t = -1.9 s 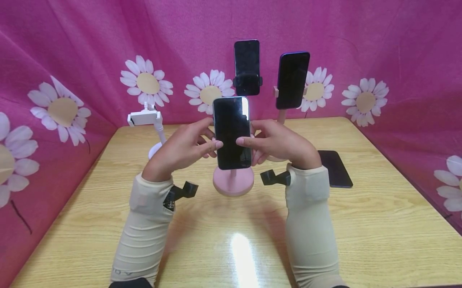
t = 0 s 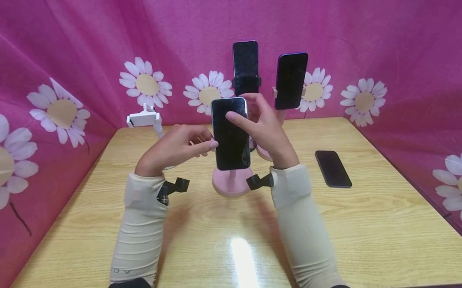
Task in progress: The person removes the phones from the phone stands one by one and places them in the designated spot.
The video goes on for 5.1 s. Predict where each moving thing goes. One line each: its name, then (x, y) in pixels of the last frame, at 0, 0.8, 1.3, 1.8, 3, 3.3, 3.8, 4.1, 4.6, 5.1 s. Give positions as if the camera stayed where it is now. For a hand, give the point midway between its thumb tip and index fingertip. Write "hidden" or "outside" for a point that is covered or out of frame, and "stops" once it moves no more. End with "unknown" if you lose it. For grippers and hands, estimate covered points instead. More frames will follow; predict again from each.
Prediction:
phone with light blue edges: (231, 134) (229, 133) (229, 133) (229, 133) (234, 139) (232, 139) (227, 141) (230, 141) (254, 134) (288, 135)
right hand: (238, 108) (219, 109) (221, 110) (222, 112) (223, 115) (222, 118) (216, 121) (219, 120) (244, 113) (278, 115)

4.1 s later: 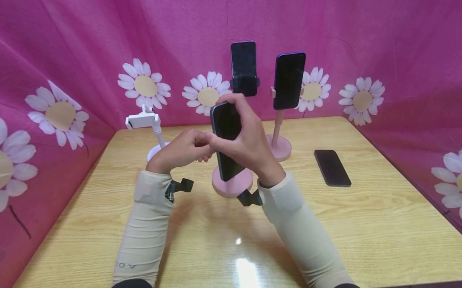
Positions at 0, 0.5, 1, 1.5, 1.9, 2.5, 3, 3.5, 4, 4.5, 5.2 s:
phone with light blue edges: (228, 141) (252, 133) (287, 134) (304, 145) (305, 161) (304, 170) (304, 172) (305, 174) (306, 174) (307, 175) (310, 172)
short pink phone stand: (232, 178) (231, 166) stops
right hand: (217, 121) (242, 113) (276, 115) (293, 125) (296, 144) (296, 156) (296, 159) (297, 160) (298, 163) (301, 170) (304, 170)

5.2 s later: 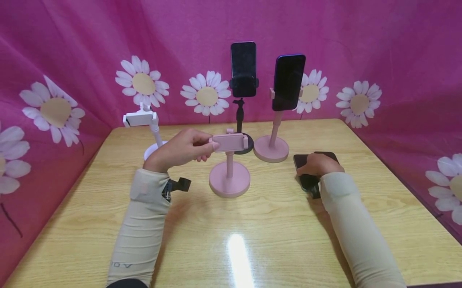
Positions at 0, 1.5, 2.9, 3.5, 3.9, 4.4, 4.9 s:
short pink phone stand: (230, 166) (215, 154) (197, 138) stops
left hand: (220, 150) (205, 139) (187, 116) (186, 115) (185, 112) (174, 106) (232, 102)
right hand: (301, 171) (303, 169) (303, 168) (303, 168) (302, 168) (301, 166) (261, 122)

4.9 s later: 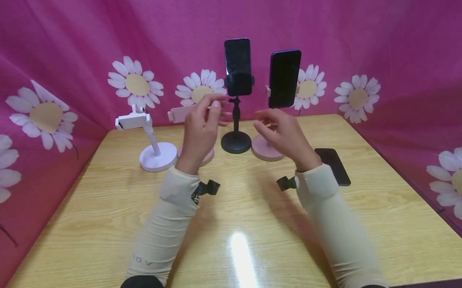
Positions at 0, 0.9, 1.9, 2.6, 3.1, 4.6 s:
phone with purple edges: (238, 67) (238, 67) (237, 69) (237, 76) (240, 89) (233, 115)
black phone stand: (236, 117) (236, 117) (236, 117) (236, 127) (238, 143) (233, 172)
left hand: (226, 102) (222, 91) (223, 92) (225, 97) (222, 104) (222, 139)
right hand: (257, 121) (253, 96) (255, 94) (257, 96) (258, 104) (255, 133)

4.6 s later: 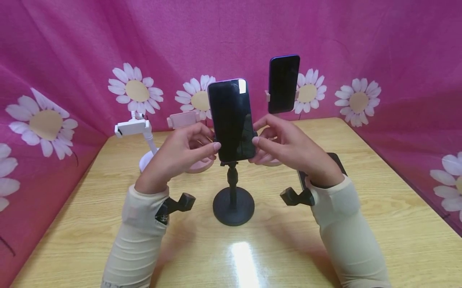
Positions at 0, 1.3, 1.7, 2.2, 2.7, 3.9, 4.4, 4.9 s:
phone with purple edges: (232, 120) (228, 119) (228, 120) (228, 119) (231, 120) (238, 124) stops
right hand: (254, 138) (225, 102) (226, 102) (227, 102) (230, 102) (234, 104) (236, 105) (232, 106)

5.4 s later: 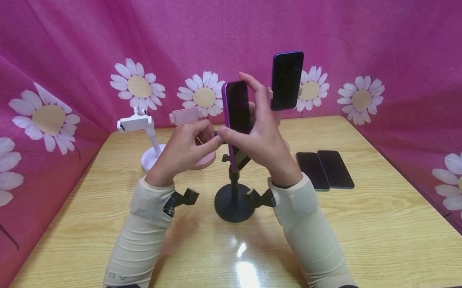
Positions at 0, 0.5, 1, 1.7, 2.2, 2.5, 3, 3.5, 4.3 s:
phone with purple edges: (238, 125) (232, 127) (239, 123) (295, 109) (290, 154) (285, 178) (285, 186) (286, 187) (290, 182)
right hand: (232, 105) (228, 107) (237, 99) (294, 85) (279, 135) (275, 162) (278, 172) (280, 177) (282, 179)

